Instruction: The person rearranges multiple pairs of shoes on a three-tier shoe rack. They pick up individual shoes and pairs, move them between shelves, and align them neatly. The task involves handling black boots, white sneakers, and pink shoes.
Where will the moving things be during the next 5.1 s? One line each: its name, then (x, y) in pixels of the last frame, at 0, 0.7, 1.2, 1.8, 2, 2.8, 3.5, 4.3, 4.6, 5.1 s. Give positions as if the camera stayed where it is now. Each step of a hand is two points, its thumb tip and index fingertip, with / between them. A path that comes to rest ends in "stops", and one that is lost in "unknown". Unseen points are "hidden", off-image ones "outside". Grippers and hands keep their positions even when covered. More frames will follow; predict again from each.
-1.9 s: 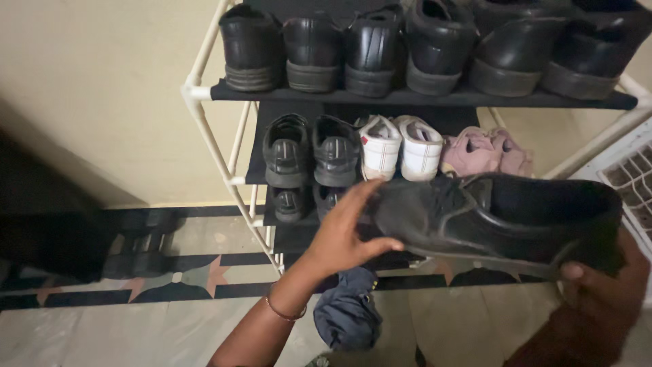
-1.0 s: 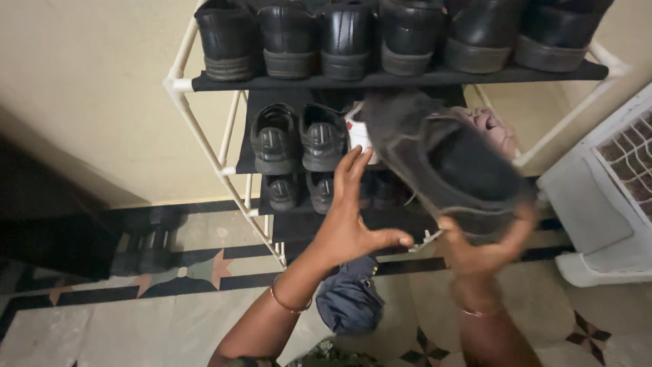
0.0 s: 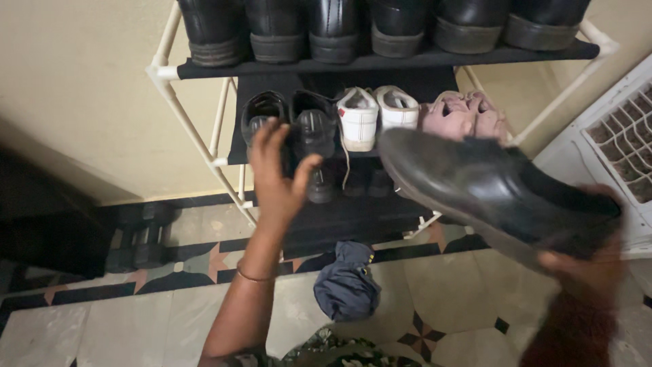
large black lace-up shoe: (499, 199) (474, 190) (464, 181) (455, 165) (455, 167) (448, 172) stops
left hand: (321, 157)/(285, 126) (254, 112)/(233, 95) (232, 101)/(239, 92) (250, 102)/(252, 95) (250, 103)/(252, 95) (253, 103)/(252, 96) (257, 104)/(255, 95) (255, 106)/(250, 98) (253, 105)/(252, 97) (230, 103)/(252, 97)
right hand: (537, 246)/(573, 197) (456, 213)/(513, 200) (439, 194)/(489, 186) (435, 165)/(483, 153) (436, 166)/(481, 152) (404, 176)/(419, 171) (427, 176)/(431, 170) (298, 154)/(301, 108) (301, 149)/(305, 108) (256, 160)/(262, 111)

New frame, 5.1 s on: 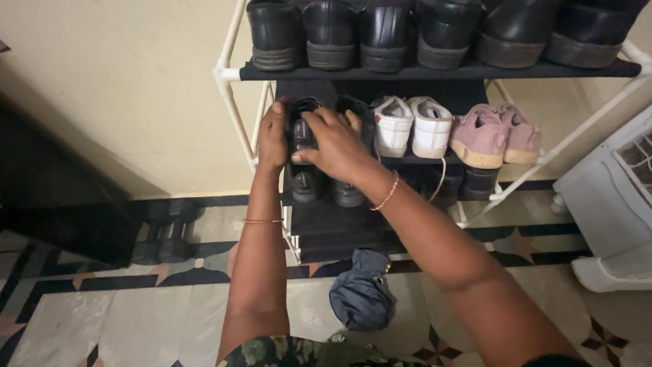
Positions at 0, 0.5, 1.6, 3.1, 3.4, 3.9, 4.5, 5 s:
pair of white sneakers: (412, 126) (412, 126) (411, 127) (394, 123) stops
left hand: (277, 104)/(293, 100) (283, 106)/(292, 100) (326, 129)/(309, 105) (319, 127)/(303, 115) (312, 121)/(301, 113) (299, 116)/(300, 113) stops
right hand: (297, 158)/(306, 112) (303, 147)/(312, 120) (413, 133)/(409, 118) (337, 24)/(346, 2) (275, 20)/outside (275, 37)/(286, 9) (280, 39)/(285, 7) (289, 43)/(290, 3)

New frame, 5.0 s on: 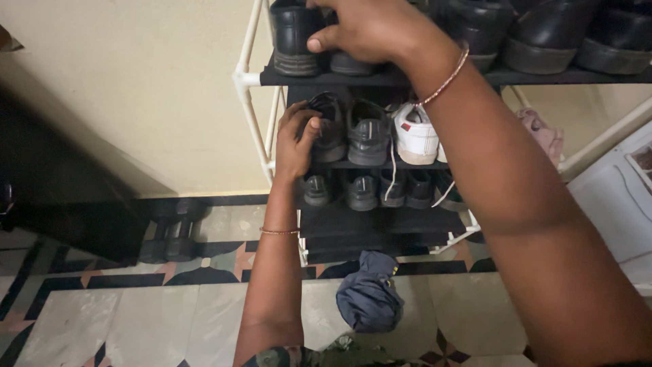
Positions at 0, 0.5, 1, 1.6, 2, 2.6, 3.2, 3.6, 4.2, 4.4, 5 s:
pair of plain black shoes: (319, 41) (337, 41) (362, 42) (519, 190) (513, 193) (509, 185) (410, 180) (347, 142) (338, 130) (337, 130) (321, 135)
pair of black strap sneakers: (347, 129) (347, 130) (344, 128) (350, 131) (352, 127) (352, 153) (207, 148) (327, 10) (318, 21) (317, 21) (316, 31)
left hand: (318, 120)/(317, 116) (319, 121)/(316, 116) (308, 120)/(305, 110) (368, 130)/(357, 117) (382, 157)/(358, 119) (378, 194)/(353, 150) (230, 286)/(156, 189) (361, 53)/outside (349, 60)/(311, 7) (350, 50)/(310, 8) (338, 30)/(309, 2)

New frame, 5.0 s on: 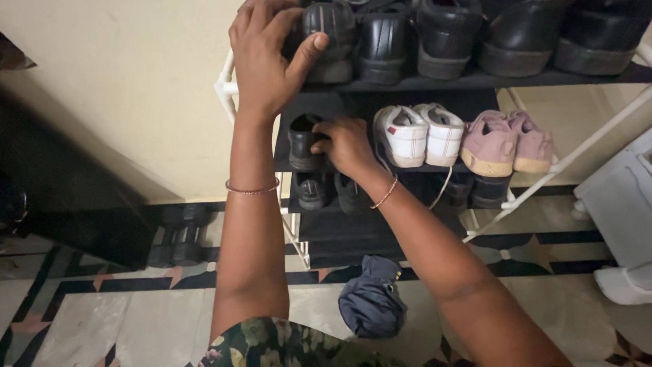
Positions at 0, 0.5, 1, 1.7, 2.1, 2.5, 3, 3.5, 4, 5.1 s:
pair of white sneakers: (422, 135) (422, 135) (422, 135) (427, 137) (426, 130) (455, 150) (620, 204) outside outside (487, 139)
pair of pink shoes: (506, 143) (506, 143) (506, 143) (506, 143) (506, 143) (506, 143) (506, 143) (512, 142) (504, 141) (412, 139)
left hand: (328, 39)/(300, 13) (343, 146)/(326, 127) (338, 140)/(320, 122) (394, 148)/(387, 127) (419, 169)/(414, 141) (395, 159)/(388, 158) (465, 153)/(458, 128) (541, 181)/(542, 140) (519, 163)/(535, 137) (409, 161)/(417, 129)
right hand: (313, 149)/(317, 132) (336, 160)/(349, 110) (328, 167)/(345, 123) (425, 153)/(429, 125) (422, 148)/(426, 130) (497, 164)/(489, 147) outside outside outside (484, 161)/(497, 137)

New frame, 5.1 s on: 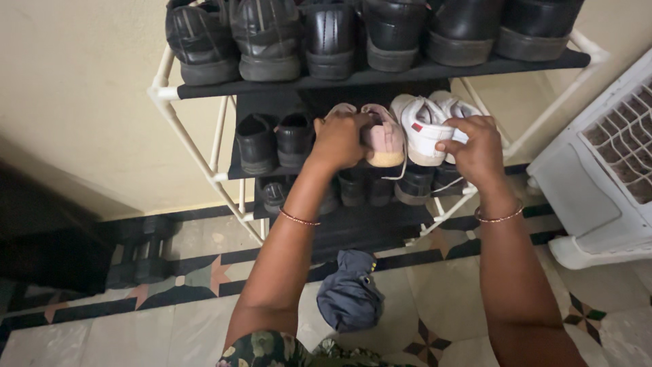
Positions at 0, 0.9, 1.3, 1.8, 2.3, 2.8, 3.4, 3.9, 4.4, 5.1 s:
pair of pink shoes: (367, 133) (366, 133) (354, 137) stops
pair of small black shoes: (366, 189) (366, 189) (366, 189) (354, 189) (355, 191) (362, 194) (375, 228) (423, 239) (418, 243) (408, 241)
small black striped sneaker: (328, 198) (328, 198) (321, 195) (315, 193) (315, 197) (313, 197) (320, 193) (364, 181) (369, 188) (369, 188)
small black striped sneaker: (273, 195) (273, 195) (273, 195) (273, 195) (273, 195) (273, 195) (273, 195) (273, 195) (268, 190) (333, 183)
left hand: (367, 154)/(371, 121) (385, 156)/(359, 91) (344, 203)/(340, 190) (334, 213)/(314, 176) (331, 217)/(315, 177) (332, 217)/(308, 177) (330, 212)/(321, 175) (369, 207)/(372, 170) (289, 199)/(265, 177) (349, 194)/(336, 176)
right hand: (437, 148)/(447, 124) (451, 136)/(465, 119) (411, 194)/(409, 193) (350, 202)/(351, 178) (350, 203)/(355, 183) (363, 211)/(370, 193) (395, 263)/(400, 234) (447, 286)/(458, 254) (451, 288)/(461, 259) (442, 288)/(454, 256)

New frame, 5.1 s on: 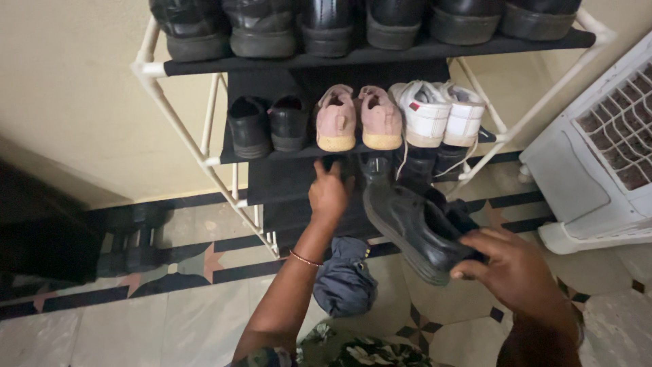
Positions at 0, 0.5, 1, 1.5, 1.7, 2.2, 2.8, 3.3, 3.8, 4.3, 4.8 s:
pair of small black shoes: (420, 226) (318, 222) (284, 183) (280, 181) (278, 181) (286, 182) stops
left hand: (351, 180)/(338, 162) (262, 176)/(257, 173) (247, 180)/(243, 171) (276, 174)/(257, 170) (271, 175)/(257, 170) (281, 176)/(250, 169) (309, 186)/(265, 167) stops
right hand: (449, 274)/(460, 242) (349, 258)/(353, 231) (282, 205)/(288, 191) (282, 187)/(283, 181) (282, 189)/(278, 174) (321, 198)/(323, 182) (344, 203)/(346, 166) (337, 192)/(346, 164) (395, 179)/(418, 163) (398, 176)/(433, 150) (409, 183)/(427, 156)

